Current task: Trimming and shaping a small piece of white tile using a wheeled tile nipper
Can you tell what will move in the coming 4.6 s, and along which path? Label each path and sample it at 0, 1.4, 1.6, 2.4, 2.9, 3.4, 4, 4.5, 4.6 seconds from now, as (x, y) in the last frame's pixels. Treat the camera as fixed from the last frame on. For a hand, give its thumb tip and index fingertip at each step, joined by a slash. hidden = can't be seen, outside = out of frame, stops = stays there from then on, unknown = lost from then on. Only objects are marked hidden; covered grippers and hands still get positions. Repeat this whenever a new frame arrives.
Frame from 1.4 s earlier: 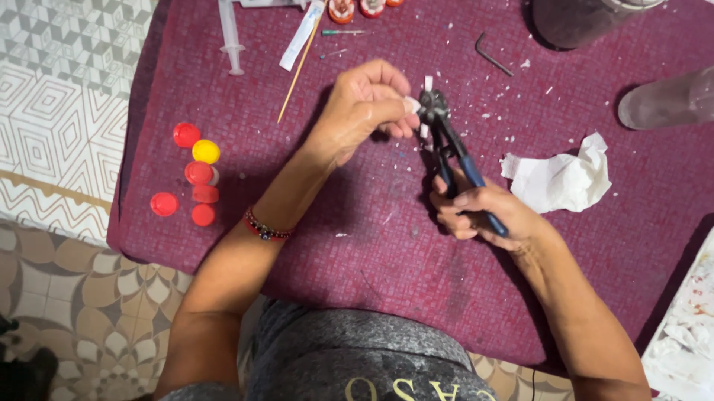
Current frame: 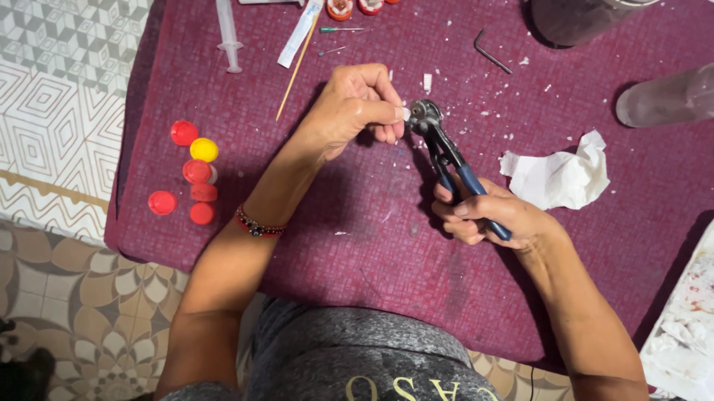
left hand: (404, 117)/(395, 113) (402, 121)/(395, 116) (403, 120)/(395, 115) (400, 110)/(399, 105) (410, 105)/(405, 96) (414, 112)/(406, 108) (409, 113)/(403, 109) stops
right hand: (454, 216)/(449, 201) (464, 218)/(442, 205) (460, 219)/(442, 204) (485, 199)/(449, 192) (476, 204)/(445, 194) (467, 213)/(440, 201) (456, 216)/(444, 200) (464, 212)/(435, 201) (465, 213)/(435, 202)

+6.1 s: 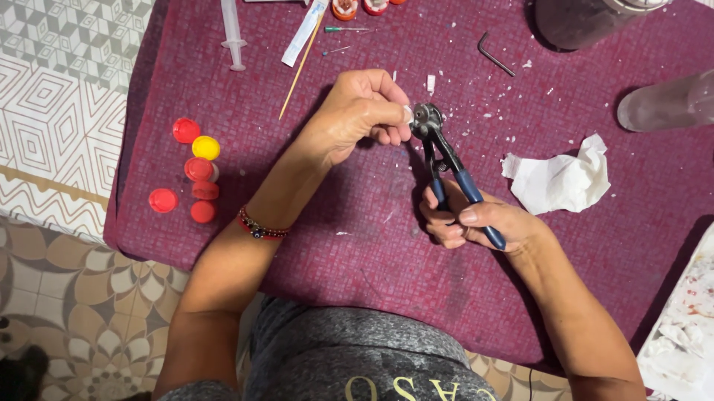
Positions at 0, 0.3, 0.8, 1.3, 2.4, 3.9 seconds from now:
blue-handled wheeled tile nipper: (445, 164) (444, 164) (441, 164) (440, 164) (443, 159) (461, 149)
left hand: (408, 119)/(406, 110) (402, 121)/(405, 112) (405, 121)/(404, 112) (404, 122)/(404, 113) (408, 118)/(402, 111) (414, 120)/(420, 93)
right hand: (462, 220)/(435, 207) (454, 220)/(437, 205) (452, 224)/(434, 208) (448, 227)/(436, 208) (443, 217)/(445, 205) (472, 210)/(442, 189)

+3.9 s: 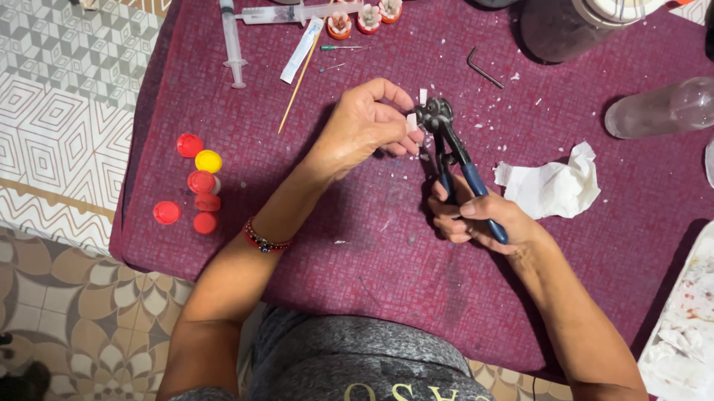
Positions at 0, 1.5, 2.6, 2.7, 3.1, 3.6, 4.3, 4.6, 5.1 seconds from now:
blue-handled wheeled tile nipper: (453, 158) (440, 168) (445, 167) (446, 168) (443, 169) (440, 168) (447, 164) stops
small white tile piece: (412, 121) (409, 126) (409, 126) (408, 126) (408, 126) (404, 126) (404, 119) (395, 119) (412, 116)
left hand: (407, 131)/(412, 105) (408, 133)/(411, 118) (405, 133)/(412, 115) (403, 133)/(412, 116) (403, 133)/(412, 116) (401, 132)/(409, 116) (402, 126)/(408, 104) (396, 116)/(402, 100) (408, 122)/(416, 97)
right hand: (466, 217)/(437, 197) (446, 223)/(427, 206) (454, 229)/(431, 208) (456, 229)/(429, 208) (456, 229)/(430, 208) (447, 225)/(436, 210) (461, 223)/(429, 203) stops

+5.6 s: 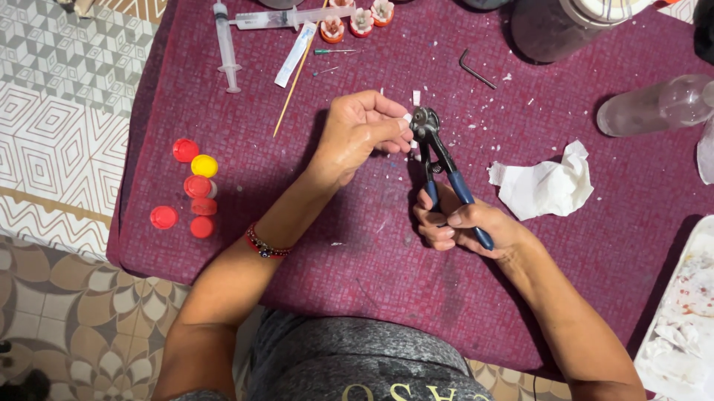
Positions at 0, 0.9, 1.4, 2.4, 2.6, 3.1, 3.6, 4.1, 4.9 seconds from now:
blue-handled wheeled tile nipper: (441, 166) (438, 168) (442, 165) (437, 168) (443, 160) (465, 147) (455, 155) (446, 168) (443, 171)
left hand: (407, 124)/(406, 114) (406, 125)/(407, 115) (408, 122)/(409, 112) (401, 127)/(405, 115) (405, 127)/(411, 102) (393, 111)/(413, 94) (406, 118)/(411, 97) (401, 127)/(408, 114) (393, 131)/(406, 117)
right hand: (451, 226)/(420, 205) (443, 228)/(423, 207) (455, 225)/(426, 206) (441, 223)/(433, 212) (454, 215)/(437, 205) (492, 208)/(446, 190) (478, 220)/(431, 199) (475, 231)/(429, 211) (464, 233)/(428, 214)

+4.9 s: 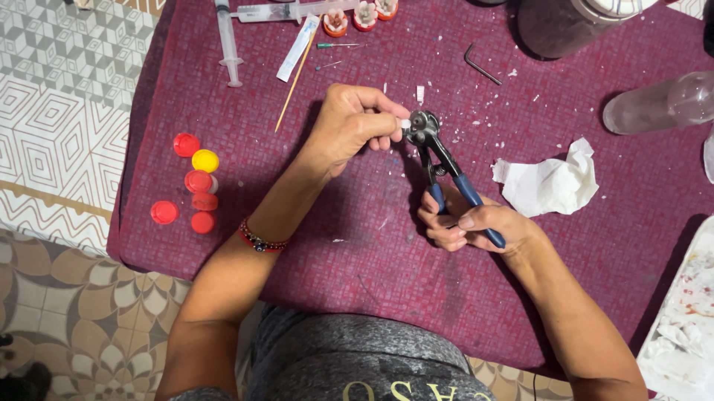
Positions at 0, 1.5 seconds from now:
left hand: (396, 127)/(408, 113) (403, 114)/(410, 104)
right hand: (466, 231)/(430, 212) (481, 219)/(436, 202)

